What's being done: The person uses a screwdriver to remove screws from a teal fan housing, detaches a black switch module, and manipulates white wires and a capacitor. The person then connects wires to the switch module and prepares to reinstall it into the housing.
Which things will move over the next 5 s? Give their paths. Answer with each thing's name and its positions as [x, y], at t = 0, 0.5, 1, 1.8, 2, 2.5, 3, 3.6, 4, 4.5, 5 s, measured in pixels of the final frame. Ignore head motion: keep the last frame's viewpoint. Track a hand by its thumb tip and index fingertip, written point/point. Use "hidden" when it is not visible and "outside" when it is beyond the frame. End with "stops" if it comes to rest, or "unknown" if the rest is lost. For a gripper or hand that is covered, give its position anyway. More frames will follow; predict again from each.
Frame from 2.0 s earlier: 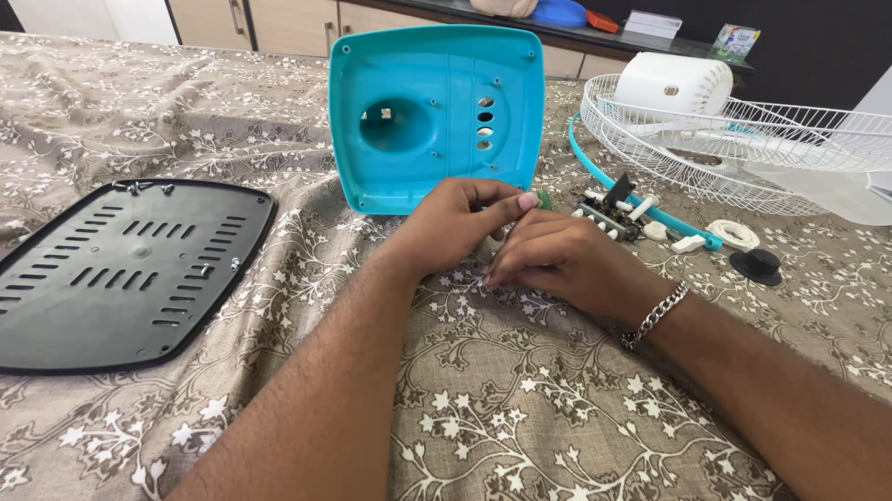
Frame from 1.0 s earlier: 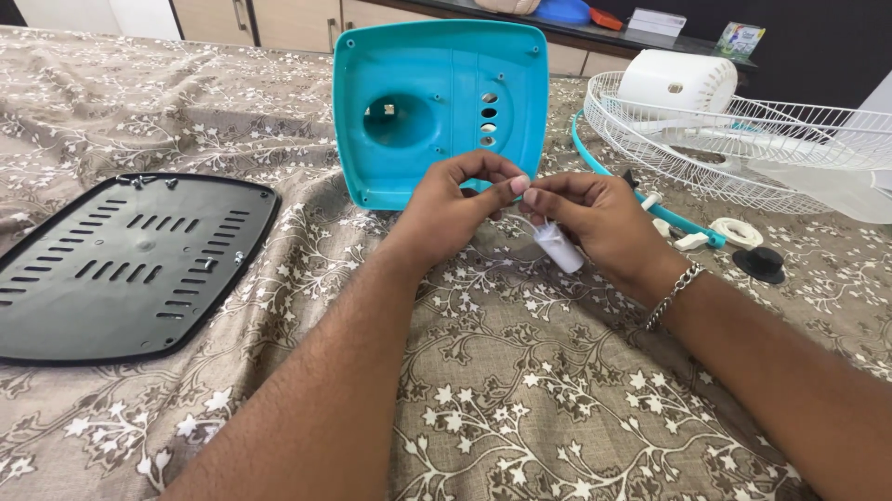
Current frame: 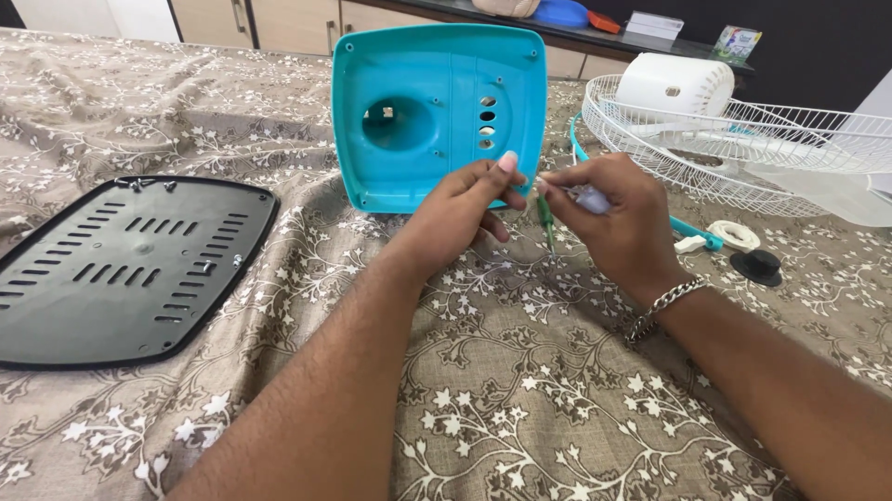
white capacitor with wires: [592, 200] [580, 209] [575, 213] [583, 245] [586, 201] [579, 209] [578, 207] stops
left hand: [504, 163]/[521, 188] [518, 197]/[518, 205] [504, 170]/[515, 211] [519, 189]/[517, 193] [502, 167]/[511, 201] [511, 193]/[510, 212] [500, 171]/[504, 198] [519, 188]/[516, 201] [512, 171]/[509, 183] [521, 189]/[517, 200] [513, 177]/[517, 208]
right hand: [549, 196]/[556, 184] [536, 211]/[542, 197] [531, 222]/[533, 205] [538, 198]/[527, 201] [539, 201]/[537, 186] [534, 213]/[529, 196] [535, 212]/[532, 196] [536, 211]/[536, 196] [544, 204]/[540, 193] stops

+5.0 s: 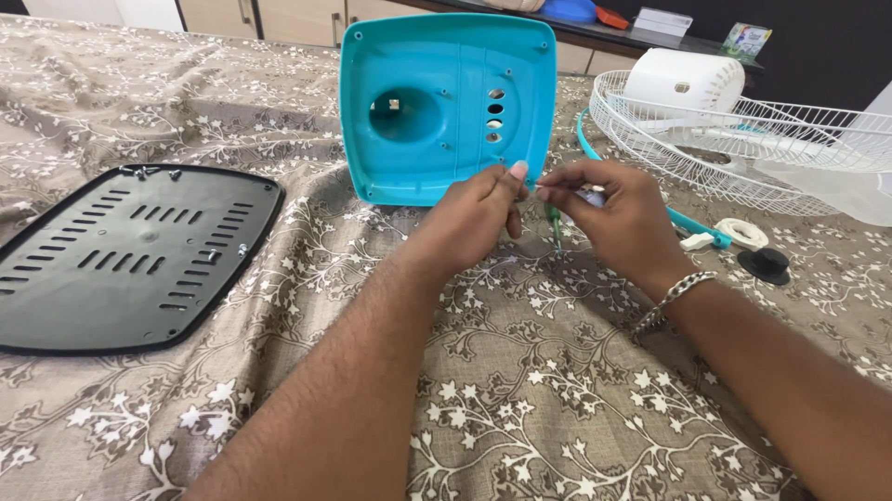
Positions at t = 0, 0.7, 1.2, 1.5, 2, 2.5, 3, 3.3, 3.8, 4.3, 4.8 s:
white capacitor with wires: [591, 196] [590, 202] [589, 201] [588, 202] [581, 215] [589, 202] stops
left hand: [520, 168]/[523, 200] [522, 185]/[517, 218] [523, 177]/[510, 179] [514, 170]/[514, 207] [514, 192]/[508, 191] [521, 181]/[523, 207] [519, 187]/[513, 186] [517, 167]/[519, 199] [525, 187]/[520, 197] [518, 164]/[521, 199] [530, 183]/[528, 187]
right hand: [550, 199]/[544, 188] [549, 202]/[545, 187] [542, 197]/[534, 191] [540, 206]/[539, 187] [536, 206]/[530, 204] [545, 203]/[544, 187] [540, 201]/[537, 198] [548, 198]/[551, 182] [544, 206]/[542, 191] [547, 201]/[547, 184] [544, 203]/[540, 197]

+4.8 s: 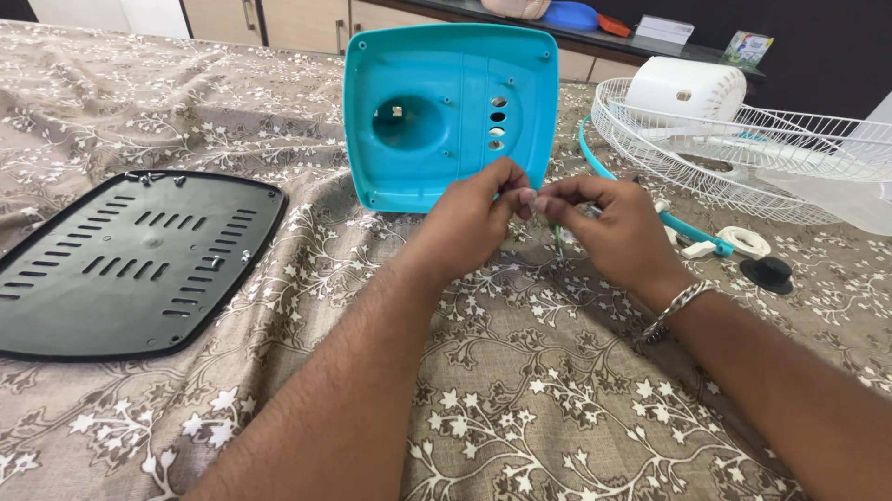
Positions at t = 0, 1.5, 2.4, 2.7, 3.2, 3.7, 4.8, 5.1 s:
white capacitor with wires: [590, 210] [585, 216] [587, 209] [588, 215] [591, 198] [596, 209] [504, 198] [506, 196]
black switch module with white buttons: hidden hidden hidden hidden [606, 230] hidden [601, 222] [607, 201]
left hand: [529, 189]/[528, 192] [522, 178]/[517, 217] [522, 186]/[519, 206] [522, 199]/[518, 211] [527, 168]/[507, 166] [564, 234]/[542, 209] [525, 185]/[510, 174] [524, 184]/[506, 174]
right hand: [543, 208]/[539, 202] [543, 214]/[541, 196] [544, 210]/[543, 194] [544, 217]/[544, 201] [639, 136]/[630, 133] [616, 151]/[594, 143] [595, 216]/[608, 217] [615, 194]/[620, 194]

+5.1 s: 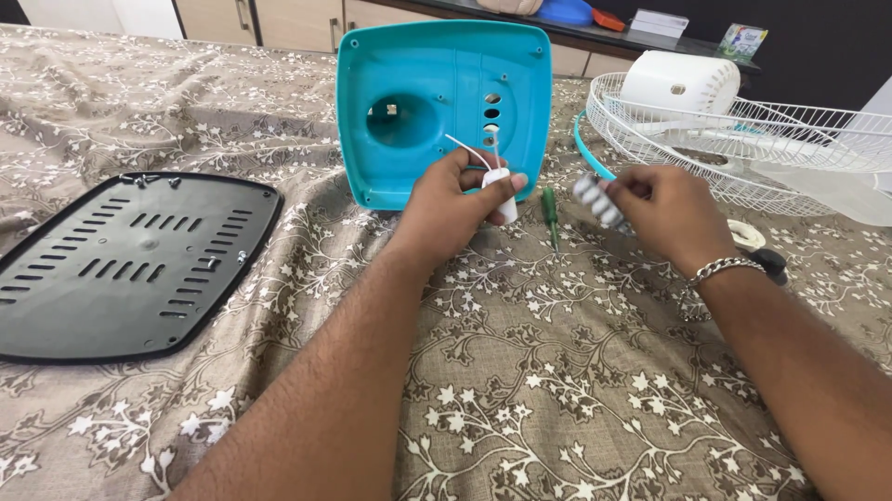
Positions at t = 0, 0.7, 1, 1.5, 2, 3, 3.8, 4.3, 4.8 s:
white capacitor with wires: [500, 195] [525, 191] [535, 187] [603, 185] [577, 194] [607, 175] [583, 234] stops
black switch module with white buttons: [601, 199] [510, 251] [510, 251] [518, 238] [518, 184] [520, 206] [492, 161] [501, 176] [498, 169]
left hand: [518, 182]/[500, 173] [514, 173]/[514, 169] [535, 192]/[510, 144] [542, 283]/[531, 198] [525, 230]/[529, 136] [535, 217]/[515, 185] [511, 163]/[489, 135] [517, 178]/[489, 141] [509, 165]/[489, 139]
right hand: [609, 191]/[614, 192] [528, 220]/[540, 143] [536, 208]/[540, 181] [576, 179]/[580, 179] [541, 207]/[547, 197] [574, 173]/[575, 178] [561, 180]/[541, 197] [564, 183]/[553, 186] [571, 174]/[565, 178]

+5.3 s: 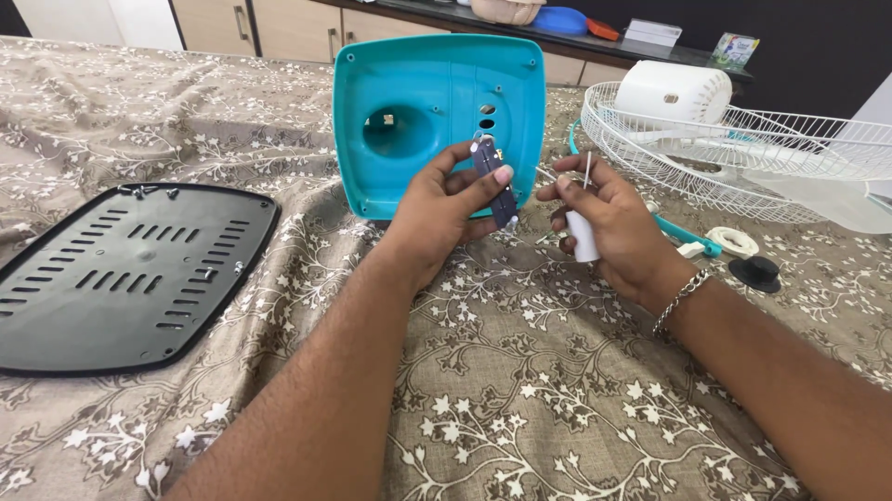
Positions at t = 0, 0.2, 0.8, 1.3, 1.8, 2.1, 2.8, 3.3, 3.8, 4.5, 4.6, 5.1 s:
white capacitor with wires: [581, 235] [579, 235] [579, 247] [582, 245] [566, 258] [569, 245] [555, 253] [542, 249] [494, 208] [486, 192] [489, 202] [482, 199]
black switch module with white buttons: [495, 181] [507, 195] [528, 191] [512, 182] [536, 180] [549, 163] [547, 171] [571, 143] [607, 130] [582, 167] [574, 178] [549, 189]
left hand: [502, 174]/[484, 148] [517, 196]/[501, 168] [519, 190]/[486, 150] [523, 180]/[490, 162] [530, 189]/[485, 152] [501, 154]/[482, 143] [543, 218]/[547, 214] [516, 178]/[520, 189] [516, 218]/[492, 176] [502, 192]/[503, 186] [513, 201]/[513, 195] [516, 188]/[513, 180]
right hand: [566, 184]/[557, 177] [562, 187]/[548, 182] [546, 208]/[539, 197] [563, 179]/[548, 183] [551, 200]/[533, 200] [564, 174]/[540, 166] [569, 202]/[544, 173] [587, 167]/[561, 137] [626, 142]/[608, 144] [606, 168]/[558, 162] [597, 160]/[554, 164] [558, 180]/[539, 172]

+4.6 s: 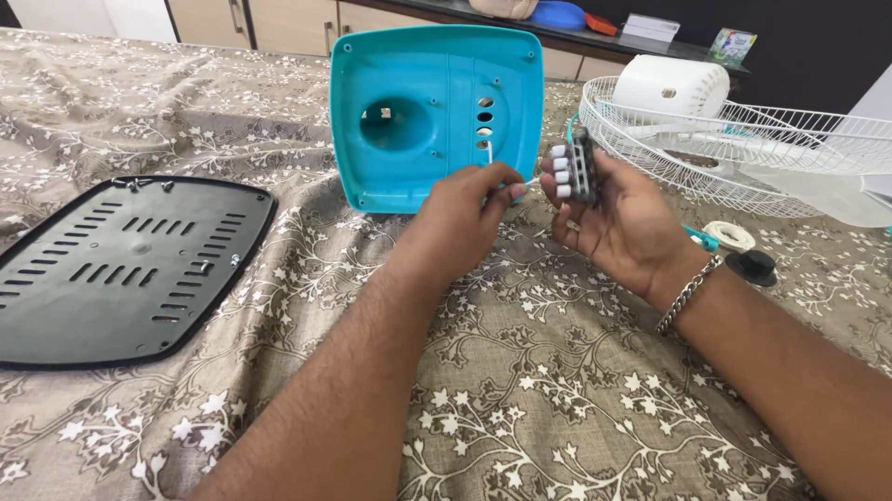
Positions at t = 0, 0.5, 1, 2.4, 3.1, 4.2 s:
black switch module with white buttons: [577, 170] [552, 181] [547, 196] [549, 186] [547, 184] [554, 177]
left hand: [516, 192]/[516, 186] [519, 179]/[515, 172] [526, 199]/[526, 186] [526, 194]/[520, 194] [526, 193]/[520, 192] [561, 217]/[533, 184]
right hand: [601, 152]/[557, 156] [561, 171]/[542, 164] [564, 180]/[538, 183] [569, 173]/[554, 170] [567, 171]/[551, 168] [563, 171]/[560, 158]

